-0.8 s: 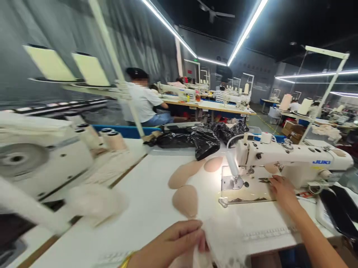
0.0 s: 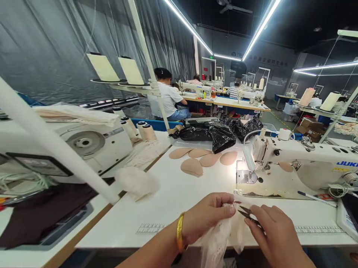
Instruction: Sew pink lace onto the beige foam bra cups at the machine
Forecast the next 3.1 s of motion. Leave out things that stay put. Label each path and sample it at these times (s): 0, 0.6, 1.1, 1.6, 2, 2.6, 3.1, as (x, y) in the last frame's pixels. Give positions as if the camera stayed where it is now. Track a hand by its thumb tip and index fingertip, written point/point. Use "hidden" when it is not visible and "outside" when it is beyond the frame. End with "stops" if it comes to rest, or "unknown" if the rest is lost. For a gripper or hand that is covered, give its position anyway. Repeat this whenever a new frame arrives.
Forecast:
pale pink lace piece: (215, 242) (180, 182) stops
pale pink lace piece: (239, 227) (237, 218) (244, 218) (243, 227) (249, 224) (233, 214) (227, 205)
black thread snips: (249, 216) (281, 197) (291, 201) stops
left hand: (240, 211)/(245, 209) (196, 171)/(194, 167) (246, 208)/(238, 211) (239, 208)/(242, 201) (244, 222)/(246, 206) (220, 201)/(224, 199) (215, 173)/(214, 172)
right hand: (250, 220)/(248, 213) (277, 198)/(279, 190) (256, 205)/(252, 195) (248, 209)/(243, 205) (253, 203)/(248, 199) (262, 197)/(257, 193) (247, 191)/(249, 188)

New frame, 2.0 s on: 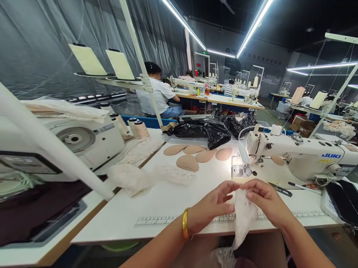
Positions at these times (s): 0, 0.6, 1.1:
pale pink lace piece: (243, 212) (229, 204) (223, 198)
left hand: (238, 208)/(240, 196) (216, 192)/(220, 190) (211, 168)/(210, 167)
right hand: (246, 192)/(242, 190) (255, 187)/(251, 184) (241, 183)/(243, 181)

